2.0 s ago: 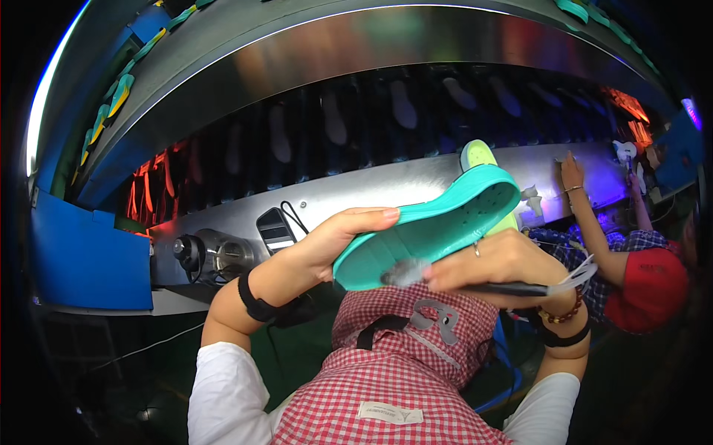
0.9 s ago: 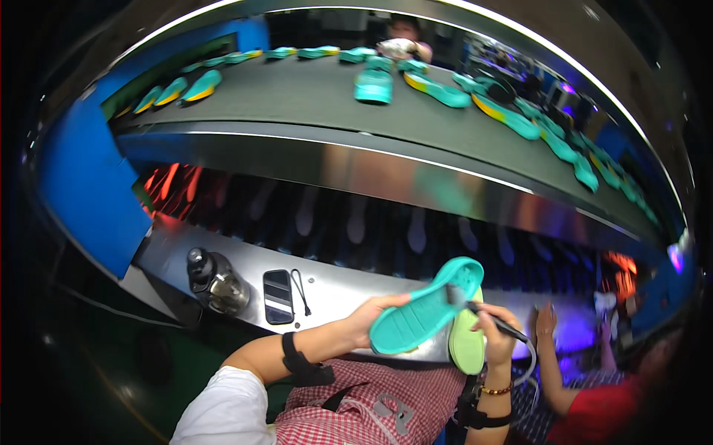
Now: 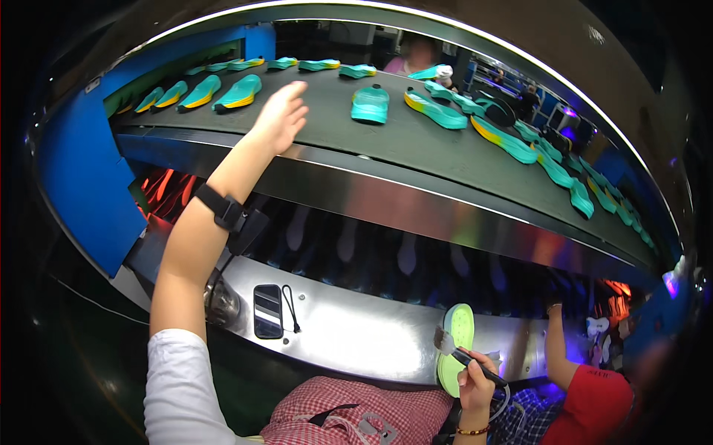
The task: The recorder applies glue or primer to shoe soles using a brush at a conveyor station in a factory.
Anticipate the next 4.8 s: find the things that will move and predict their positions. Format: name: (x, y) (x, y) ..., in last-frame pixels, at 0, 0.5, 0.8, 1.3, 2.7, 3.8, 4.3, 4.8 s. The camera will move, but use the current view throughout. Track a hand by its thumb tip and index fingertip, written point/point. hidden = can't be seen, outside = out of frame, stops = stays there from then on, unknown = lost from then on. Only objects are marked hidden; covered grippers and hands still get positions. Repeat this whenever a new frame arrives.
black-handled glue brush with hose: (468, 360) (462, 368) (466, 369) (469, 368) (449, 342) (433, 391) (432, 400) (442, 387)
teal and yellow shoe sole: (370, 103) (367, 94) (348, 143) (346, 313) (407, 362) (400, 341) (383, 310) (386, 306)
left hand: (301, 82)/(294, 90) (371, 128)/(360, 113) (330, 129)/(326, 138) (333, 313)/(368, 315) (381, 324)/(428, 341) (373, 305)/(427, 320) (339, 283)/(413, 292) (344, 277)/(414, 286)
right hand: (471, 363)/(471, 352) (456, 372)/(459, 359) (460, 371)/(463, 359) (464, 371)/(468, 359) (447, 342)/(446, 332) (421, 397)/(420, 385) (420, 407)/(421, 395) (430, 399)/(433, 384)

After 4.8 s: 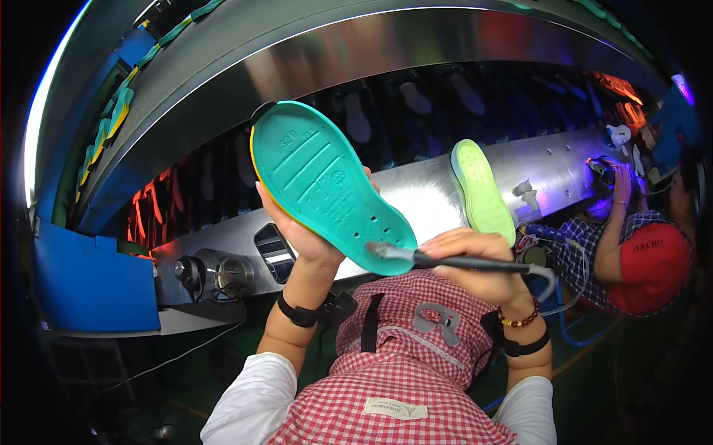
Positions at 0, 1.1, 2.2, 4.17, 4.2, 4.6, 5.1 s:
black-handled glue brush with hose: (443, 261) (445, 299) (430, 244) (448, 239) (445, 250) (448, 284) (474, 288)
teal and yellow shoe sole: (330, 189) (425, 248) (386, 233) (400, 160) (400, 160) (426, 180) (423, 235)
left hand: (258, 187)/(338, 149) (386, 237)/(412, 236) (328, 198)/(392, 187) (337, 184)/(388, 164) (337, 184)/(386, 165) (359, 179)/(407, 176) (395, 218)/(416, 221)
right hand: (435, 282)/(428, 263) (455, 311)/(433, 301) (421, 253)/(417, 238) (437, 274)/(429, 254) (435, 277)/(428, 258) (429, 301)/(421, 287) (469, 288)/(446, 285)

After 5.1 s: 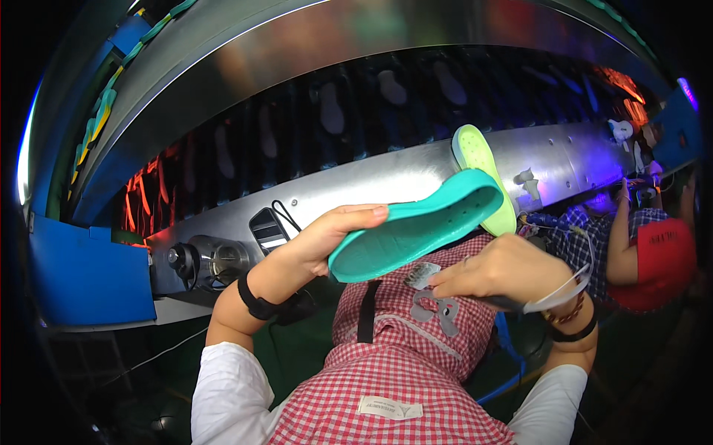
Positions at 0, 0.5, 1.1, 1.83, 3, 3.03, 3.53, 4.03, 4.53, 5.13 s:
black-handled glue brush with hose: (468, 289) (476, 258) (437, 223) (400, 215) (500, 185) (499, 185) (507, 183) (506, 193) (495, 195) (452, 211)
teal and yellow shoe sole: (417, 228) (397, 213) (407, 184) (378, 177) (113, 94) stops
teal and yellow shoe sole: hidden hidden hidden outside outside outside outside outside (336, 72) (391, 228)
left hand: (386, 213)/(410, 213) (363, 203)/(389, 201) (360, 187)/(395, 182) (348, 182)/(376, 176) outside outside outside outside unknown
right hand: (462, 288)/(439, 284) (470, 269)/(453, 252) (434, 228)/(426, 214) (397, 223)/(393, 199) (531, 180)/(501, 177) (532, 180)/(501, 177) (531, 178)/(503, 175) (524, 184)/(498, 168) (489, 197)/(486, 179) (455, 213)/(451, 197)

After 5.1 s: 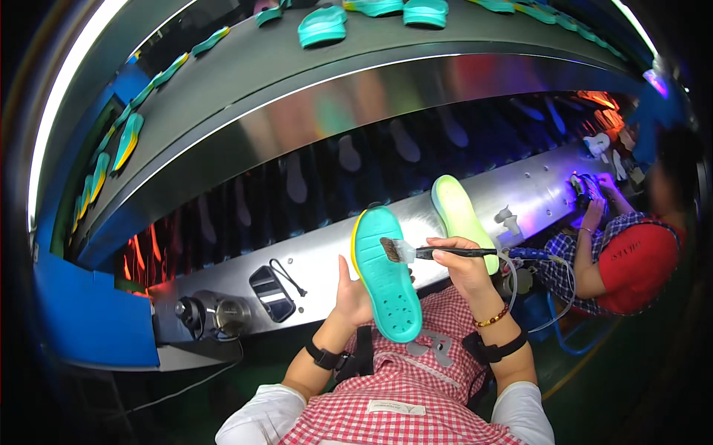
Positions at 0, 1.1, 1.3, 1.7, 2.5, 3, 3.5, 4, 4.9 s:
black-handled glue brush with hose: (437, 253) (423, 241) (420, 263) (415, 274) (426, 276) (416, 277) (430, 291) (452, 301) (427, 271)
teal and yellow shoe sole: (385, 274) (389, 269) (377, 264) (353, 241) (315, 233) (368, 198) (417, 243) (402, 265) (376, 271)
left hand: (338, 257)/(396, 254) (338, 244)/(390, 234) (328, 240)/(381, 227) (298, 234)/(364, 214) (255, 246)/(319, 204) (312, 239)/(365, 214) (363, 250)/(394, 248) (356, 254)/(382, 260) (330, 243)/(388, 238)
right hand: (439, 254)/(435, 241) (412, 256)/(408, 241) (411, 270)/(404, 255) (411, 290)/(401, 272) (421, 304)/(412, 288) (414, 288)/(404, 272) (426, 316)/(411, 306) (446, 305)/(432, 298) (419, 282)/(414, 267)

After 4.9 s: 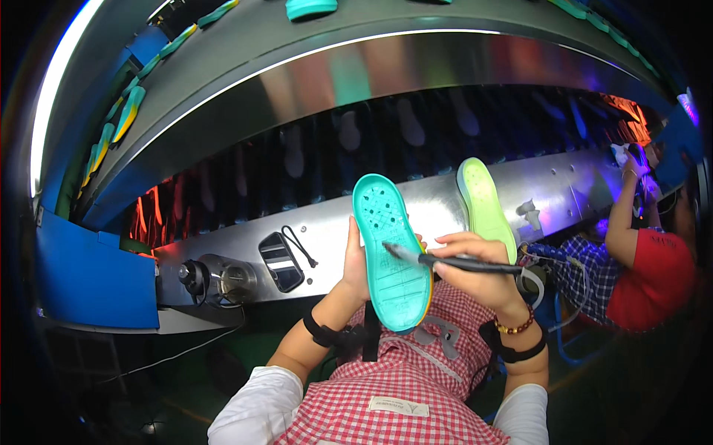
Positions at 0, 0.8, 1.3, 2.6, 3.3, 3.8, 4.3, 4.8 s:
black-handled glue brush with hose: (448, 261) (431, 280) (440, 281) (449, 318) (444, 291) (424, 239) (422, 226) (428, 203)
teal and yellow shoe sole: (392, 253) (365, 229) (348, 206) (413, 267) (394, 253) (405, 226) (397, 220) (378, 222)
left hand: (346, 217)/(409, 218) (308, 206)/(375, 188) (295, 192)/(362, 167) (386, 252)/(403, 257) (366, 242)/(387, 246) (377, 233)/(395, 221) (373, 230)/(387, 215) (351, 222)/(379, 219)
right hand: (438, 271)/(435, 255) (427, 295)/(421, 278) (441, 301)/(433, 284) (442, 321)/(420, 317) (440, 301)/(425, 286) (402, 249)/(402, 249) (405, 230)/(410, 227) (420, 200)/(418, 189)

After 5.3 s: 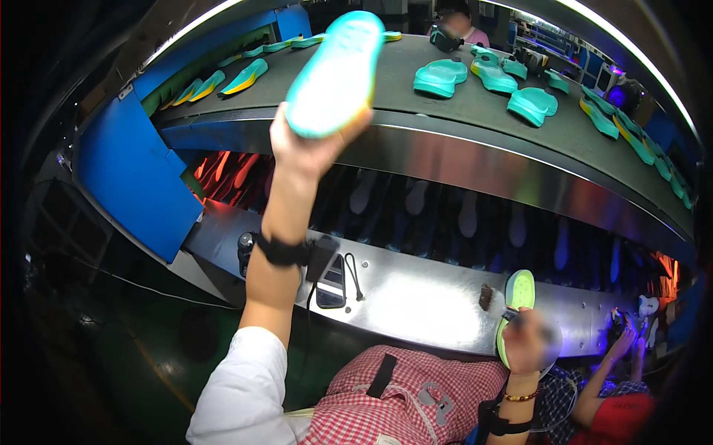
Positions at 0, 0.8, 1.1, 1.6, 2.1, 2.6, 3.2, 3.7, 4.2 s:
black-handled glue brush with hose: (510, 316) (521, 331) (512, 326) (486, 301) (499, 315) (485, 358) (492, 354) (484, 358) (494, 386)
teal and yellow shoe sole: (335, 76) (291, 70) stops
teal and yellow shoe sole: (440, 78) (394, 130) (408, 277) (459, 327) (454, 322) (431, 280) (428, 268) (486, 285) (463, 339)
left hand: (295, 110)/(335, 93) (361, 158)/(368, 137) (383, 261)/(429, 263) (429, 288)/(469, 297) (427, 276)/(473, 290) (384, 253)/(456, 260) (379, 239)/(455, 241) (438, 288)/(468, 293) (449, 317)/(455, 329)
right hand: (530, 322)/(524, 309) (519, 334)/(520, 323) (511, 330)/(512, 317) (476, 305)/(479, 295) (488, 326)/(492, 310) (468, 362)/(472, 347) (482, 369)/(485, 353) (468, 376)/(469, 360) (484, 386)/(479, 378)

